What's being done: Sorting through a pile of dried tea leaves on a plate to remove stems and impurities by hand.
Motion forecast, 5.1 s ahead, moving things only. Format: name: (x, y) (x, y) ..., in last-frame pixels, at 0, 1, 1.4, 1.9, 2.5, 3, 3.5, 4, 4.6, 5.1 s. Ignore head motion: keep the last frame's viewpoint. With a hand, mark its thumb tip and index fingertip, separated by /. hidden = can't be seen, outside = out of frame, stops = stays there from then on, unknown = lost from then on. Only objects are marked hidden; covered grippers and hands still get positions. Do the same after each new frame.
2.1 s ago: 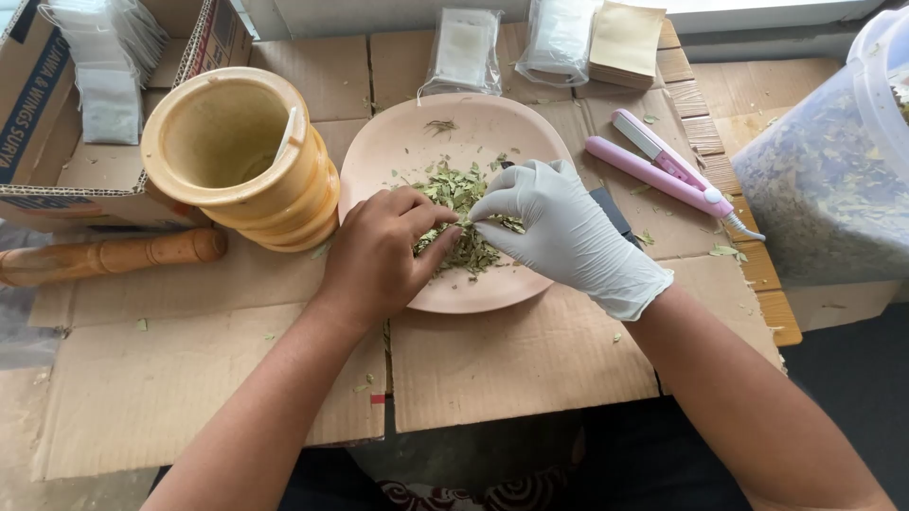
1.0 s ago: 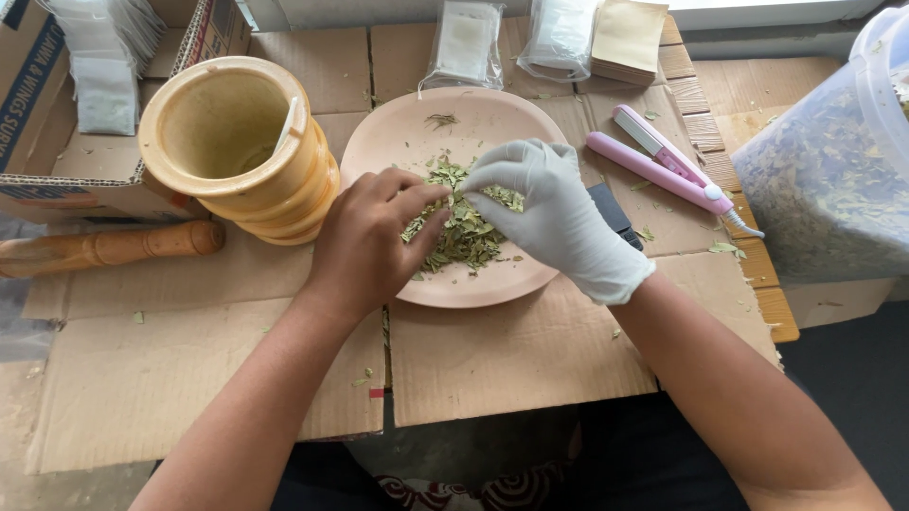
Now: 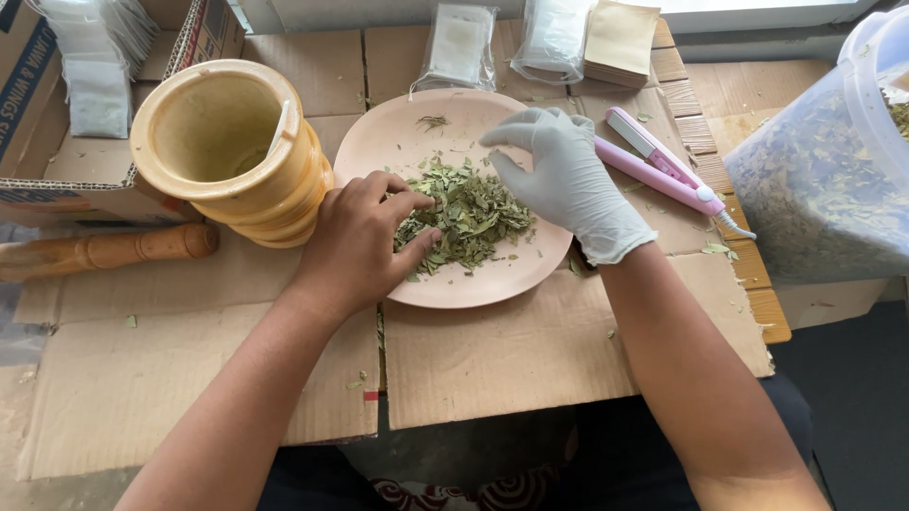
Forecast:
pile of dried green tea leaves: (463, 214) (463, 214) (463, 214) (463, 214) (463, 214) (463, 214) (451, 211) stops
left hand: (433, 232)/(429, 204) (438, 224)/(435, 198) (441, 217)/(437, 208) (439, 211)/(435, 200) (431, 206)/(429, 201) (430, 203)/(426, 193) (439, 242)/(416, 192) (406, 265)/(400, 216) (402, 233)/(414, 215) (436, 247)/(437, 223)
right hand: (495, 157)/(481, 147) (486, 200)/(490, 196) (457, 221)/(461, 215) (459, 212)/(472, 213) (462, 211)/(460, 201) (449, 202)/(449, 200) (465, 128)/(464, 126) (479, 209)/(457, 183) (490, 224)/(475, 205) (481, 219)/(457, 205)

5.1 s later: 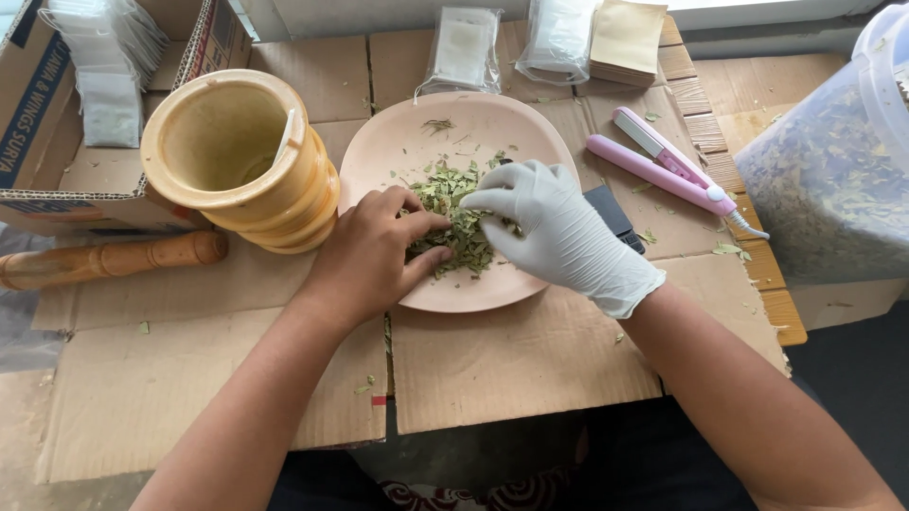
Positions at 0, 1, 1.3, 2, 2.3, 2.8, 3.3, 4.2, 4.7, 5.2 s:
left hand: (442, 251)/(444, 227) (423, 254)/(429, 246) (436, 254)/(435, 236) (442, 227)/(439, 223) (448, 219)/(453, 205) (452, 222)/(450, 221) (447, 225)/(442, 224) (450, 231)/(446, 228) (444, 236)/(435, 223) (437, 250)/(429, 219)
right hand: (488, 223)/(463, 209) (459, 240)/(454, 231) (465, 228)/(457, 221) (475, 201)/(471, 198) (468, 205)/(466, 208) (467, 212)/(461, 212) (475, 209)/(459, 195) (458, 211)/(453, 215) (470, 189)/(461, 183) (444, 120)/(442, 115)

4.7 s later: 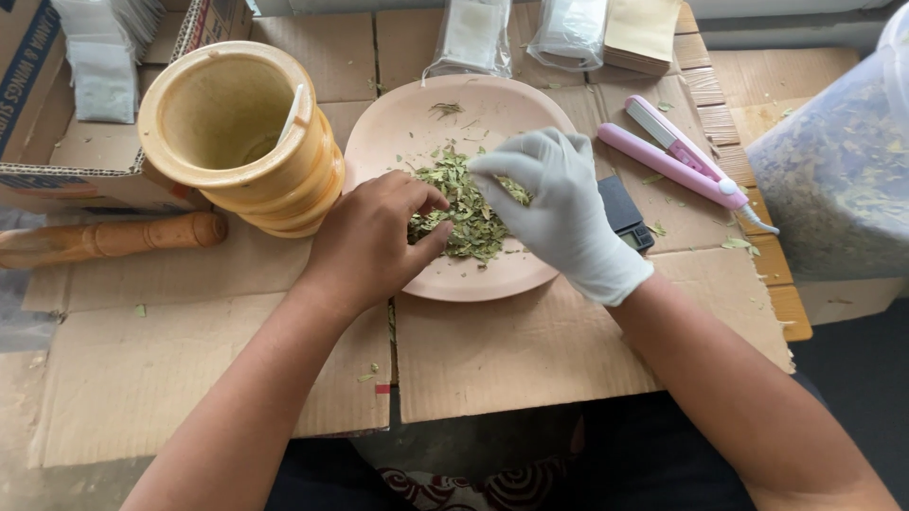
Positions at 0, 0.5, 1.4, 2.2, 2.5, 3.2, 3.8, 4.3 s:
left hand: (451, 223)/(442, 210) (442, 237)/(435, 205) (427, 240)/(417, 216) (427, 207)/(434, 195) (414, 211)/(424, 186) (425, 223)/(436, 208) (430, 220)/(438, 191) (438, 201)/(441, 195)
right hand: (479, 174)/(471, 169) (451, 104)/(449, 98) (514, 223)/(488, 198) (528, 221)/(503, 186) (476, 239)/(459, 213) (469, 222)/(454, 205) (472, 206)/(465, 198) (470, 208)/(462, 197)

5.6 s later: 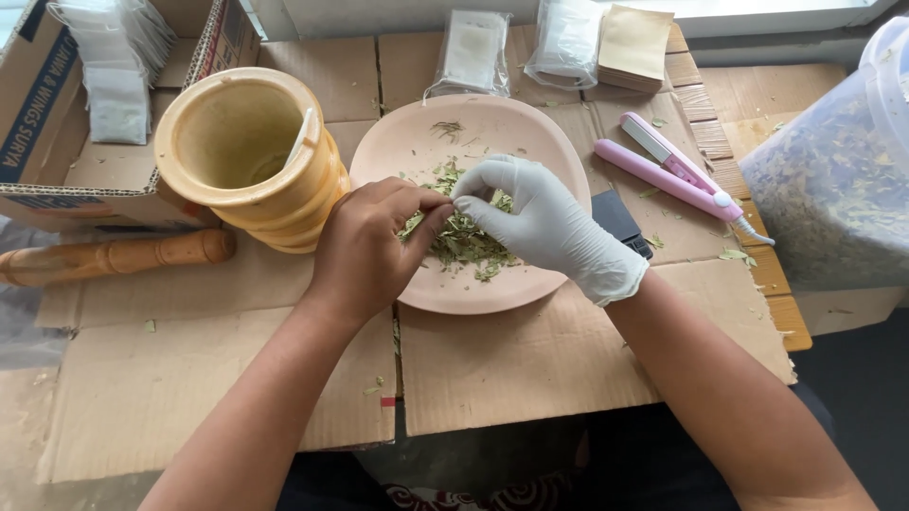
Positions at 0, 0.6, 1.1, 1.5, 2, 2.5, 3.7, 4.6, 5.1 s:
thin tea stem: hidden hidden hidden hidden hidden hidden (429, 192) (453, 188) (476, 137)
left hand: (449, 209)/(449, 203) (444, 229)/(436, 205) (420, 257)/(402, 228) (421, 243)/(418, 229) (392, 191)/(413, 179) (391, 185)/(398, 186) (424, 197)/(425, 184) (442, 194)/(442, 193) (428, 199)/(429, 187)
right hand: (459, 204)/(452, 200) (474, 173)/(468, 168) (465, 131)/(455, 121) (472, 235)/(453, 218) (473, 215)/(454, 208) (468, 204)/(453, 199) (451, 194)/(467, 184) (461, 198)/(464, 187) (484, 140)/(484, 138)

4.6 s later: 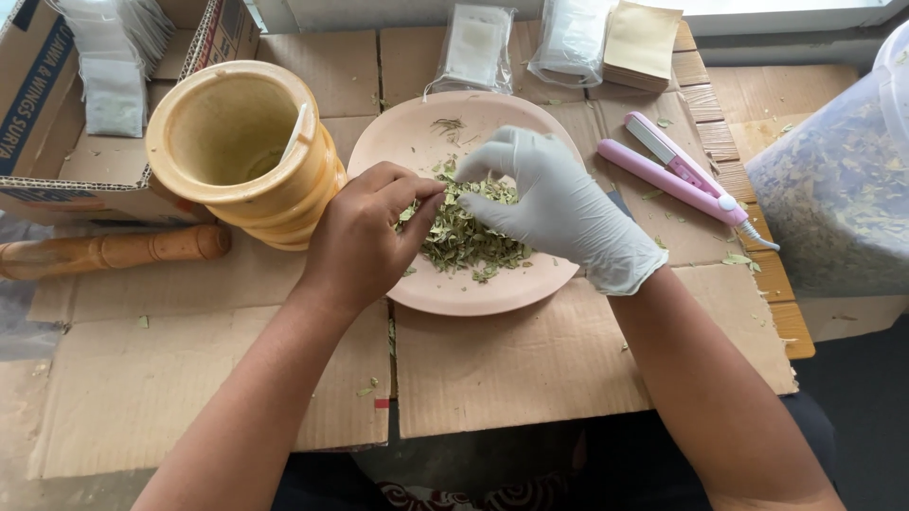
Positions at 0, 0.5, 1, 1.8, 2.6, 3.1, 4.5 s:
thin tea stem: (452, 189) (477, 137) (459, 131) hidden hidden hidden hidden
left hand: (441, 194)/(441, 193) (427, 199)/(428, 186) (404, 243)/(406, 228) (410, 232)/(416, 209) (435, 240)/(454, 211) (433, 213)/(439, 192) (414, 216)/(442, 182)
right hand: (460, 199)/(463, 188) (485, 140)/(485, 137) (466, 130)/(461, 127) (522, 220)/(498, 203) (489, 240)/(465, 210) (491, 193)/(475, 171) (494, 203)/(471, 180)

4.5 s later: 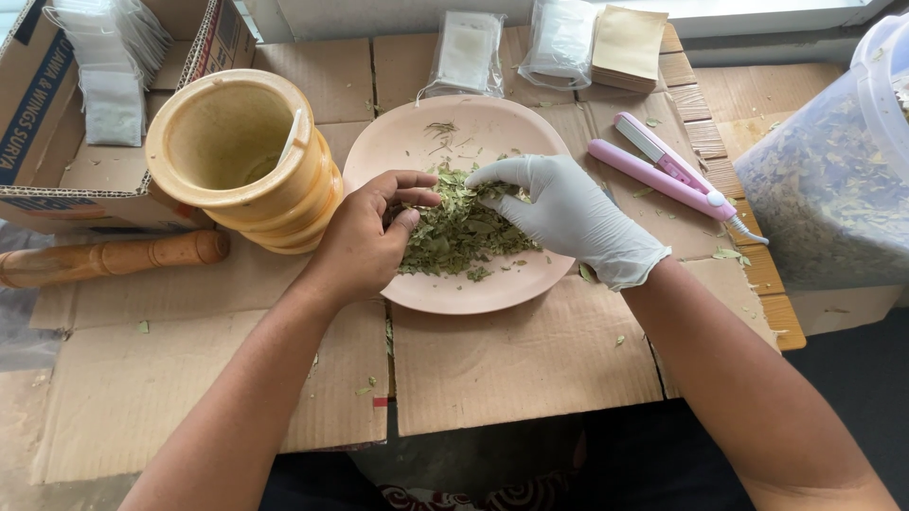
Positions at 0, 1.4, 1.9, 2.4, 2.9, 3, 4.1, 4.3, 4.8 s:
left hand: (408, 217)/(436, 183) (429, 239)/(437, 215) (424, 215)/(422, 213) (428, 205)/(430, 205) (426, 195)/(427, 182) (418, 197)/(422, 183) (412, 256)/(413, 217) (414, 250)/(415, 226) (410, 215)/(414, 208)
right hand: (486, 203)/(463, 181) (446, 224)/(441, 221) (446, 228)/(444, 222) (453, 210)/(449, 193) (453, 199)/(451, 195) (457, 184)/(452, 184) (523, 233)/(480, 182) (502, 239)/(471, 198) (502, 195)/(481, 173)

